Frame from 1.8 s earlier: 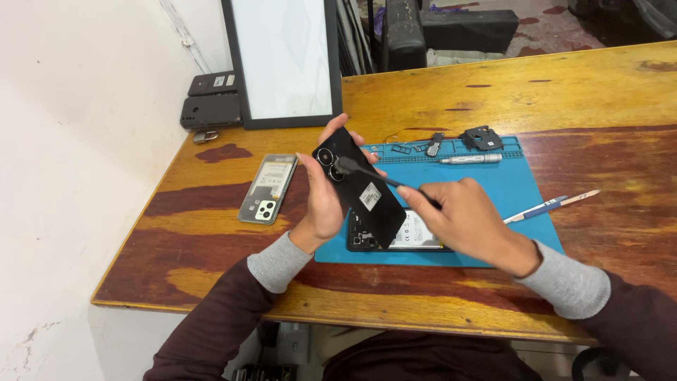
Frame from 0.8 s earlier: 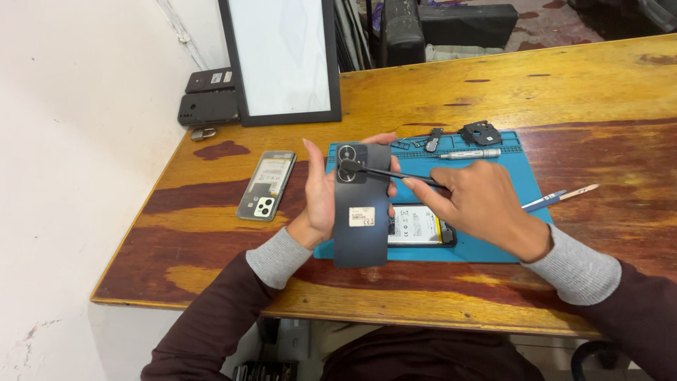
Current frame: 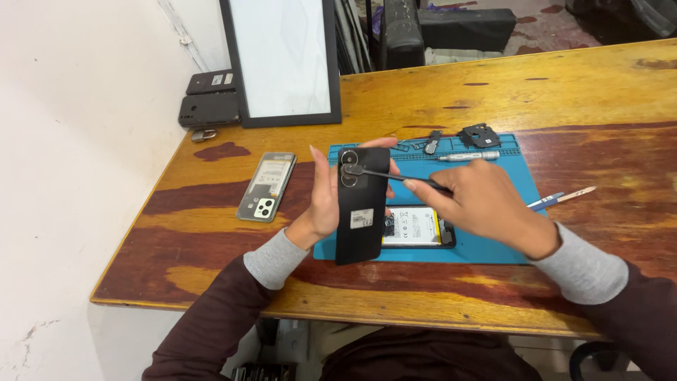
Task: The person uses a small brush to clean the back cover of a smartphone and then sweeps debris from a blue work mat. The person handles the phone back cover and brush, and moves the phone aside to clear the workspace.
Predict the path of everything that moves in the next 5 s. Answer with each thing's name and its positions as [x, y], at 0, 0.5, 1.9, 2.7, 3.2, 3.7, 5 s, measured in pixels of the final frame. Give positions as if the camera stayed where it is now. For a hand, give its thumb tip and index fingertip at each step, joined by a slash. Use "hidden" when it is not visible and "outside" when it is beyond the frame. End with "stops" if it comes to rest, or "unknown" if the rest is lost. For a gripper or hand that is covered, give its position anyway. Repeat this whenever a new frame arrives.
black phone back cover: [362, 205] [358, 202] [357, 209] [351, 202] [346, 201] [337, 188] [350, 177]
small black brush: [397, 177] [397, 175] [384, 178] [391, 193] [398, 167] [392, 178] [439, 171]
left hand: [312, 151]/[394, 145] [301, 149]/[386, 137] [307, 142]/[396, 151] [299, 134]/[389, 138] [305, 131]/[381, 139] [288, 122]/[357, 124] [350, 145]/[355, 143]
right hand: [410, 189]/[446, 208] [411, 186]/[446, 210] [403, 190]/[437, 211] [408, 194]/[454, 210] [411, 183]/[447, 200] [406, 191]/[447, 209] [456, 181]/[471, 171]

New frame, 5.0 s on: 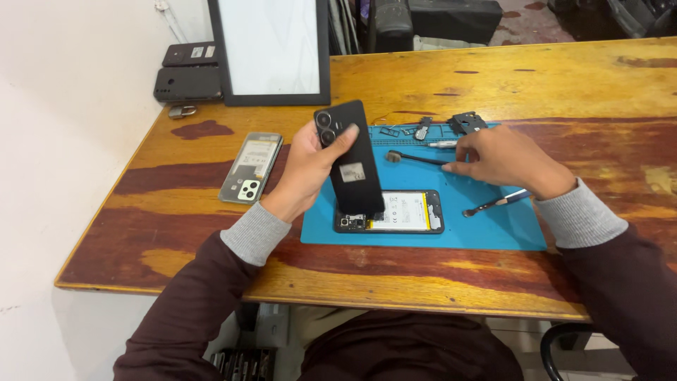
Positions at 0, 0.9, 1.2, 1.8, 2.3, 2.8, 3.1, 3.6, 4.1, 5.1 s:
black phone back cover: [350, 159] [321, 158] [339, 149] [316, 158] stops
small black brush: [432, 161] [440, 150] [439, 150] [466, 169] [449, 175] [404, 178] [477, 154] [467, 150] [492, 144] [509, 171]
opened phone with exposed battery: [389, 212] [389, 212] [389, 212] [389, 212] [382, 209] [385, 207] [384, 210] [366, 185] [356, 179] [346, 154]
flat metal spudger: [494, 204] [494, 204] [494, 204] [494, 204] [494, 204] [494, 204] [494, 204] [494, 204] [494, 204] [517, 190]
blue-handled blade tool: [517, 197] [517, 197] [517, 197] [517, 197] [517, 197] [517, 197] [517, 197] [517, 197] [517, 197] [564, 195]
left hand: [347, 129]/[351, 128] [313, 115]/[366, 124] [355, 172]/[336, 124] [362, 232]/[369, 173] [336, 243]/[349, 185] [338, 241]/[349, 183] [341, 239]/[351, 186] [326, 209]/[331, 165] [323, 203]/[329, 161] [335, 179]/[314, 149]
right hand: [448, 171]/[462, 162] [456, 160]/[463, 157] [460, 157]/[463, 154] [479, 170]/[494, 166] [459, 174]/[492, 173] [416, 187]/[443, 184] [489, 156]/[505, 158] [484, 149]/[495, 155] [506, 146]/[518, 154] [535, 193]/[537, 184]

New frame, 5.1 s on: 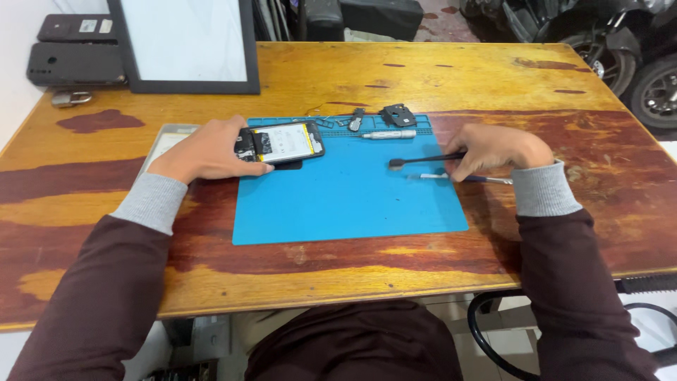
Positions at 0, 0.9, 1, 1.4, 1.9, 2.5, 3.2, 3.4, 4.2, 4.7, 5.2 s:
black phone back cover: [281, 165] [281, 165] [281, 165] [272, 169] [235, 117] [235, 112] [270, 137] [276, 143] [273, 132] [269, 125] [266, 130]
small black brush: [434, 159] [413, 123] [426, 122] [414, 120] [348, 148] [298, 157] [276, 156] [277, 179] [310, 139] [329, 132] [424, 111]
opened phone with exposed battery: [277, 143] [282, 139] [281, 140] [278, 137] [236, 73] [241, 70] [274, 99] [280, 98] [277, 96] [274, 89] [275, 95]
silver precision screwdriver: [388, 134] [406, 131] [417, 132] [413, 130] [421, 131] stops
flat metal spudger: [442, 177] [451, 159] stops
blue-handled blade tool: [484, 180] [489, 167] stops
left hand: [267, 171]/[241, 137] [271, 167]/[245, 136] [267, 168]/[243, 138] [268, 167]/[242, 129] [239, 110]/[211, 100] [243, 91]/[240, 120] [283, 119]/[247, 121] [287, 126]/[253, 120] [286, 110]/[248, 117] [284, 109]/[247, 116] [280, 111]/[245, 121]
right hand: [456, 179]/[457, 171] [418, 136]/[423, 124] [429, 137]/[433, 123] [413, 132]/[422, 120] [363, 164]/[344, 149] [315, 157]/[292, 149] [299, 166]/[273, 157] [299, 177]/[272, 170] [323, 145]/[306, 137] [345, 143]/[325, 132] [426, 123]/[422, 111]

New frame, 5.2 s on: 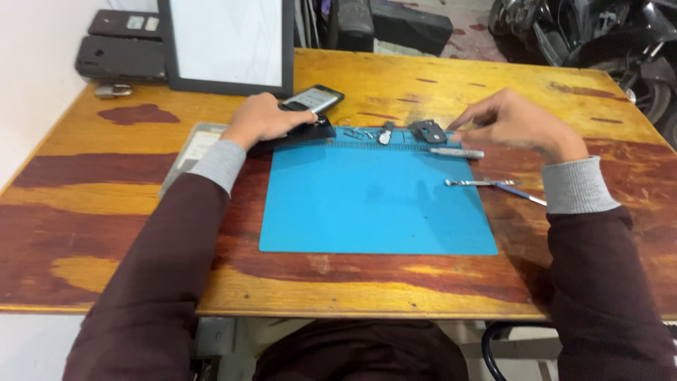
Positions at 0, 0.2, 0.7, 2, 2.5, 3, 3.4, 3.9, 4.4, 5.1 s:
small black brush: [455, 130] [454, 126] [493, 132] [441, 137] [484, 134] [482, 155] [474, 159] [493, 169] [499, 189] [498, 216]
silver precision screwdriver: [457, 152] [448, 149] [498, 151] hidden [528, 150] stops
flat metal spudger: [479, 183] [479, 183] [479, 183] [479, 183] [479, 183] [519, 185] [528, 178] stops
right hand: [456, 142]/[453, 129] [454, 152]/[460, 138] [496, 152]/[511, 142] [452, 141]/[465, 147] [492, 162]/[504, 160] [502, 176]/[511, 170] [489, 160]/[501, 177] [510, 169]/[523, 187] [519, 183]/[531, 196] [519, 207]/[516, 212]

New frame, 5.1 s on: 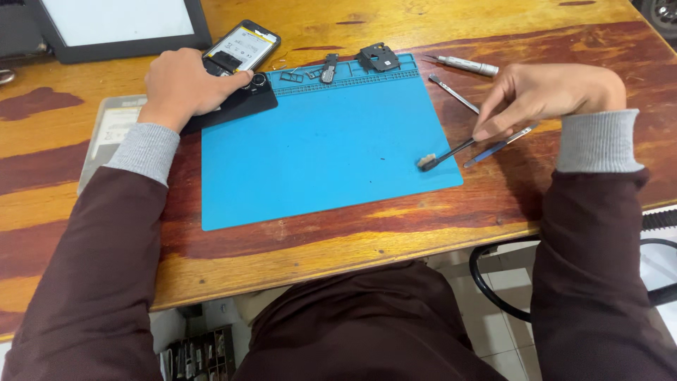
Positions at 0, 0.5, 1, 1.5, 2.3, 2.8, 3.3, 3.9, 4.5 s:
small black brush: [459, 147] [455, 103] [457, 128] [470, 165] [436, 144] [420, 116] [415, 115] [413, 125] [396, 119]
right hand: [478, 133]/[477, 139] [473, 88]/[485, 94] [480, 115]/[493, 122] [481, 140]/[486, 146] [454, 124]/[462, 130] [446, 100]/[458, 109] [441, 97]/[454, 108] [436, 104]/[452, 114] [417, 102]/[431, 110]

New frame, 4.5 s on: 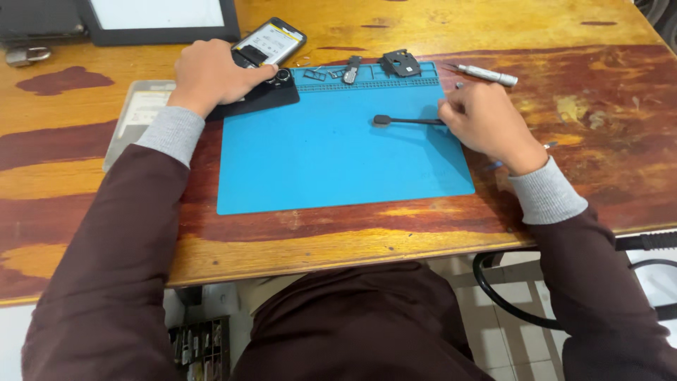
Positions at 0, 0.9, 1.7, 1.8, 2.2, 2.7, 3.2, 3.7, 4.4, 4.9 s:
small black brush: [419, 121] [396, 106] [406, 114] [401, 82] [394, 115] [389, 84] [417, 113] [424, 165] [415, 142] [400, 133]
right hand: [441, 105]/[455, 114] [413, 93]/[427, 103] [428, 95]/[435, 105] [424, 73]/[437, 88] [412, 93]/[427, 105] [409, 77]/[420, 86] [436, 97]/[447, 106] [450, 149]/[457, 153] [435, 125]/[454, 139] [426, 116]/[442, 130]

